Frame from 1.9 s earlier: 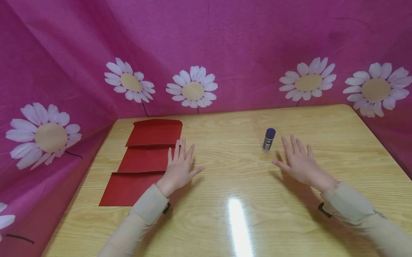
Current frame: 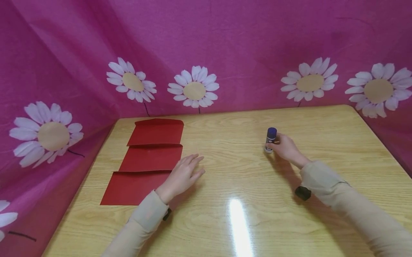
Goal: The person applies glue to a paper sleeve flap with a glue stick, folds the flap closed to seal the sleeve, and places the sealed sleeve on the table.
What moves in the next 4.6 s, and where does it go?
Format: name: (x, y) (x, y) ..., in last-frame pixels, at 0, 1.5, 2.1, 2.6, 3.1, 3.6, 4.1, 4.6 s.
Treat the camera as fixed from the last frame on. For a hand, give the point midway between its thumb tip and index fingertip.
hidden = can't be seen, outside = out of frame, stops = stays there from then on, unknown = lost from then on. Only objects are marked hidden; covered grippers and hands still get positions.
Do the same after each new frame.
blue and white glue stick: (270, 143) (253, 159) (246, 171) (246, 175) (245, 177) (246, 178) (247, 180) (248, 182)
dark blue glue stick cap: (272, 133) (239, 157) (231, 171) (231, 175) (230, 177) (232, 179) (233, 181) (234, 183)
left hand: (207, 162) (226, 162) (236, 170) (237, 175) (236, 178) (237, 179) (238, 181) (238, 183)
right hand: (267, 142) (250, 159) (244, 170) (243, 173) (241, 176) (244, 178) (246, 179) (247, 180)

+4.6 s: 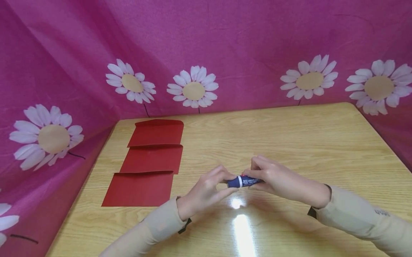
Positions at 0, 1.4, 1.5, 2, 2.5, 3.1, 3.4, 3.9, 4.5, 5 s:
blue and white glue stick: (248, 181) (247, 181) (247, 182) (248, 183) (273, 164) (269, 157) (269, 157) (269, 157) (267, 158) (266, 160)
dark blue glue stick cap: (234, 183) (232, 182) (233, 182) (233, 184) (205, 170) (191, 156) (187, 148) (189, 148) (189, 153) (189, 153)
left hand: (238, 183) (238, 183) (238, 183) (238, 184) (214, 171) (198, 155) (192, 148) (195, 148) stops
right hand: (247, 180) (247, 180) (247, 181) (247, 182) (264, 164) (265, 157) stops

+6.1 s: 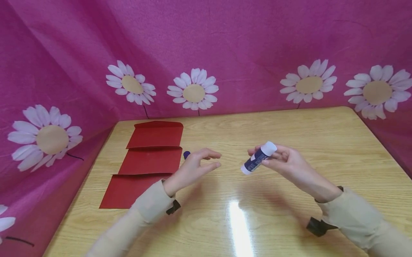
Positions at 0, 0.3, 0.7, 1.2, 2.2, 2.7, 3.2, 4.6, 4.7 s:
blue and white glue stick: (258, 159) (254, 160) (250, 162) (249, 164) stops
left hand: (223, 159) (232, 166) (238, 171) stops
right hand: (257, 153) (254, 156) (252, 157) stops

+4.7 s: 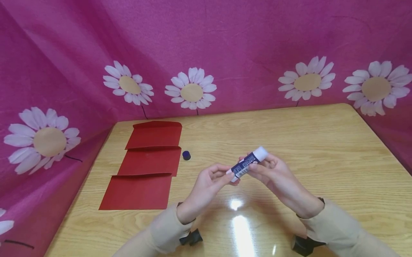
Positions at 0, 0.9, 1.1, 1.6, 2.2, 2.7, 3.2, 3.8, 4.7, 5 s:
blue and white glue stick: (247, 164) (245, 163) (244, 163) (246, 164) (248, 166) (257, 164) (268, 165) (280, 165) (284, 169) (284, 169)
left hand: (236, 170) (235, 171) (235, 172) (234, 173) (236, 177) (209, 173) (175, 162) (150, 162) (132, 171) (132, 173)
right hand: (248, 159) (247, 156) (246, 157) (246, 158) (249, 159) (255, 159) (263, 159) (273, 162) (276, 166) (277, 167)

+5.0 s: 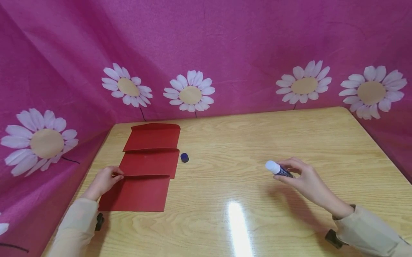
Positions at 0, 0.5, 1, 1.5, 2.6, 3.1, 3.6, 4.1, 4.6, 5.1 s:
blue and white glue stick: (282, 171) (281, 171) (281, 170) (281, 171) (281, 169) (279, 165) (273, 166) (267, 165) (255, 161) (235, 161)
red paper envelope: (135, 193) (146, 192) (173, 184) (202, 178) (234, 180) stops
left hand: (130, 175) (139, 173) (164, 165) (192, 158) (219, 162) (218, 164) (216, 179) (217, 176) (217, 171) (217, 172)
right hand: (274, 169) (274, 168) (273, 168) (274, 168) (275, 168) (274, 163) (268, 165) (265, 164) (253, 156) (234, 160)

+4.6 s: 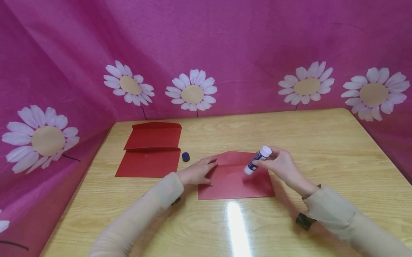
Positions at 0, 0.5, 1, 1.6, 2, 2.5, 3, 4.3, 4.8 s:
blue and white glue stick: (257, 161) (237, 161) (227, 163) (227, 165) (236, 164) (242, 164) (232, 165) (236, 166) (243, 165)
right hand: (256, 157) (236, 160) (227, 163) (227, 164) (235, 164) (241, 164) (231, 165) (234, 166) (242, 166)

